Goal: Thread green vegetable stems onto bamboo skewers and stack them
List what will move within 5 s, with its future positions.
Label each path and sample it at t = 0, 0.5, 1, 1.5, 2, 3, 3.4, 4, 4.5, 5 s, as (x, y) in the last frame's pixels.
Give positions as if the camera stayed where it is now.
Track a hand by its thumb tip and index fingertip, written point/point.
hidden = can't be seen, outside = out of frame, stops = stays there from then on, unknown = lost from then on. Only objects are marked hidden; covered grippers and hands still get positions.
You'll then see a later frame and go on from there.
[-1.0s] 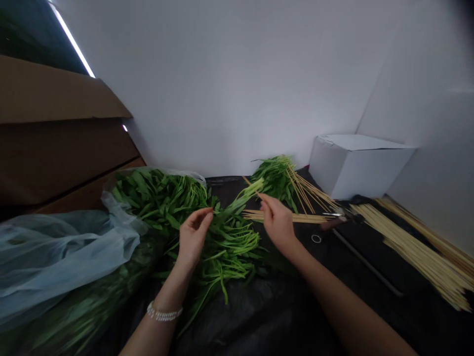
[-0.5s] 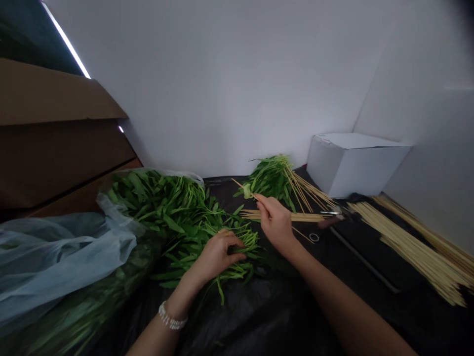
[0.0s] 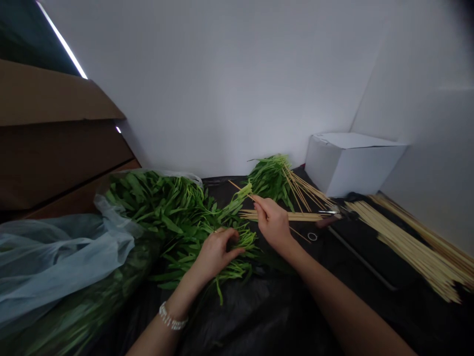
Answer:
bamboo skewer with green stems: (248, 195) (250, 193) (258, 192) (257, 197) (228, 222) stops
leafy green stem: hidden hidden (216, 232) (198, 219) (201, 224) (203, 224) (202, 224) (203, 224) (204, 224) (208, 224)
left hand: (242, 247)/(239, 241) (242, 241)/(242, 237) (220, 222)/(222, 218) (194, 211)/(194, 207) (203, 214)/(204, 209) (204, 214)/(202, 210) (203, 214)/(200, 210) (205, 214)/(201, 210) (207, 216)/(205, 211) (211, 217)/(211, 215)
right hand: (259, 205)/(250, 197) (260, 204)/(251, 196) (265, 202)/(256, 193) (264, 204)/(256, 195) (239, 229)/(229, 222) (241, 228)/(231, 220) (241, 228)/(231, 220) (241, 229)/(232, 221) (241, 231)/(231, 223) (242, 233)/(231, 224)

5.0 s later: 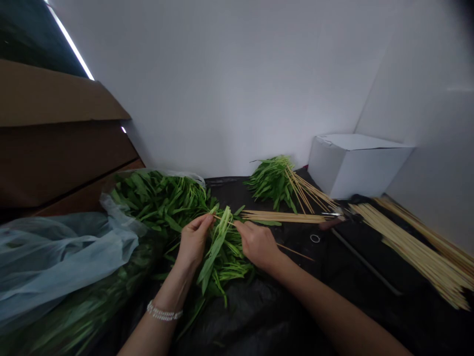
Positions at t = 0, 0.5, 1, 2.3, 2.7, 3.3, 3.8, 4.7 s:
bamboo skewer with green stems: (231, 223) (233, 222) (268, 188) (259, 192) (262, 187) (234, 210) (229, 220) (230, 222)
leafy green stem: hidden hidden hidden (215, 225) (200, 216) (202, 220) (205, 223) (209, 223)
left hand: (214, 217)/(214, 215) (214, 217)/(217, 214) (227, 235)/(225, 239) (210, 214)/(217, 209) (197, 212)/(195, 207) (200, 211)/(202, 209) (206, 214)/(206, 209) (212, 216)/(211, 212)
right hand: (244, 234)/(234, 224) (245, 228)/(236, 220) (276, 196)/(269, 186) (268, 202)/(259, 192) (270, 200)/(265, 191) (248, 219)/(237, 212) (244, 229)/(231, 220) (244, 230)/(233, 222)

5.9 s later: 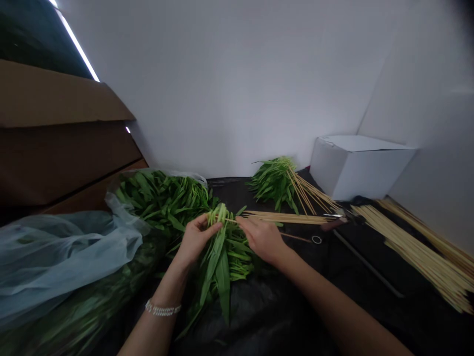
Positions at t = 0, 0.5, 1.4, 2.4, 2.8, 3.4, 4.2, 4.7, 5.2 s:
bamboo skewer with green stems: (228, 221) (215, 201) (290, 180) (292, 183) (292, 183) hidden hidden hidden hidden
bamboo skewer: hidden hidden hidden hidden (283, 215) (263, 212) (262, 227) stops
leafy green stem: hidden hidden hidden hidden (236, 246) (208, 213) (209, 213) (217, 215) (209, 213)
left hand: (223, 224)/(220, 216) (208, 214)/(197, 201) (215, 217)/(207, 204) (240, 250)/(239, 251) (241, 247)/(242, 249) (210, 214)/(210, 209) (211, 216)/(210, 210) (219, 220)/(218, 215) (213, 216)/(210, 211)
right hand: (243, 227)/(236, 219) (263, 207)/(261, 207) (299, 200)/(297, 190) (271, 220)/(272, 219) (274, 216)/(274, 217) (255, 212)/(253, 204) (247, 225)/(238, 215) stops

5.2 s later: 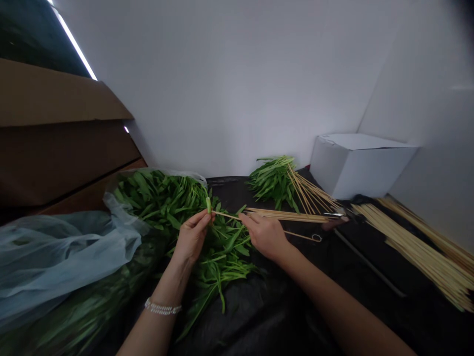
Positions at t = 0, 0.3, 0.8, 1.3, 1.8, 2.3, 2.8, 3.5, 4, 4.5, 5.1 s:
bamboo skewer: (263, 226) (263, 227) (264, 230) (265, 235) (264, 231) (270, 212) (270, 214) (276, 206) (262, 220) (261, 225) (261, 227)
leafy green stem: (209, 213) (212, 214) (211, 215) (218, 219) (234, 218) (247, 203) (246, 207) (260, 202) (235, 225) stops
leafy green stem: hidden hidden hidden hidden hidden (236, 269) (225, 246) (213, 227) stops
left hand: (213, 216)/(210, 210) (214, 217)/(211, 212) (213, 219)/(213, 216) (221, 223)/(220, 225) (229, 226)/(226, 218) (240, 279)/(240, 270) (230, 236)/(223, 234) (209, 215)/(208, 209) (205, 213)/(200, 209) (209, 215)/(206, 211) (211, 216)/(208, 211)
right hand: (248, 225)/(238, 215) (249, 227)/(238, 217) (247, 230)/(236, 219) (244, 234)/(234, 223) (247, 228)/(238, 219) (259, 211)/(251, 200) (258, 211)/(251, 201) (272, 207)/(264, 202) (252, 223)/(243, 215) (249, 227)/(240, 218) (249, 229)/(239, 218)

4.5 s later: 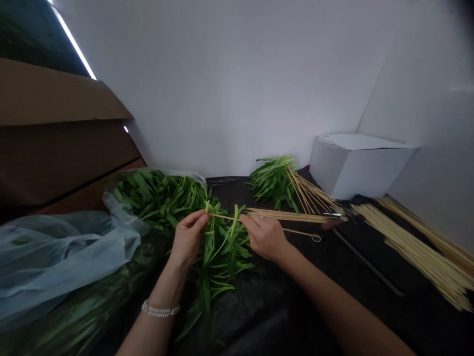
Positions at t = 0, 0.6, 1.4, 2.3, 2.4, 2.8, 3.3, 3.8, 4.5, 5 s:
bamboo skewer: (261, 224) (261, 227) (264, 232) stops
leafy green stem: (209, 225) (209, 225) (210, 227) (223, 228) (224, 226) (229, 220) (230, 220) (225, 225) stops
leafy green stem: hidden hidden hidden hidden hidden hidden (220, 224) (208, 223) stops
left hand: (208, 215)/(205, 210) (210, 216)/(207, 211) (213, 218)/(211, 218) (228, 227)/(225, 226) (226, 223)/(222, 222) (235, 243)/(231, 234) (222, 221)/(221, 217) (208, 214)/(207, 211) (209, 215)/(209, 211) (211, 216)/(211, 213)
right hand: (249, 227)/(239, 218) (249, 229)/(238, 218) (247, 231)/(237, 221) stops

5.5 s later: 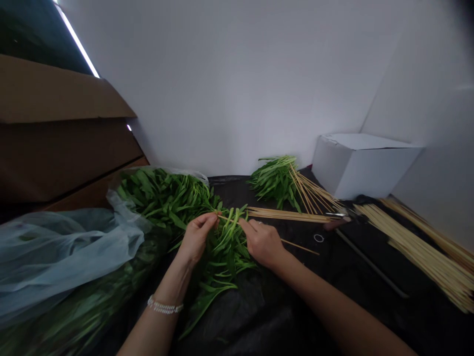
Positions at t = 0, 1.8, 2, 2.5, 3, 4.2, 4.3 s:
bamboo skewer: (267, 233) (296, 195) (293, 201) (268, 227) (268, 230) stops
left hand: (220, 216)/(222, 216) (219, 218)/(220, 220) (214, 213)/(218, 211) (213, 212)/(215, 209) (217, 215)/(218, 210) (216, 214)/(216, 210) (216, 215)/(216, 214)
right hand: (248, 232)/(238, 221) (292, 192)/(285, 190) (282, 195)/(277, 194) (251, 226)/(241, 219) (250, 229)/(240, 222) stops

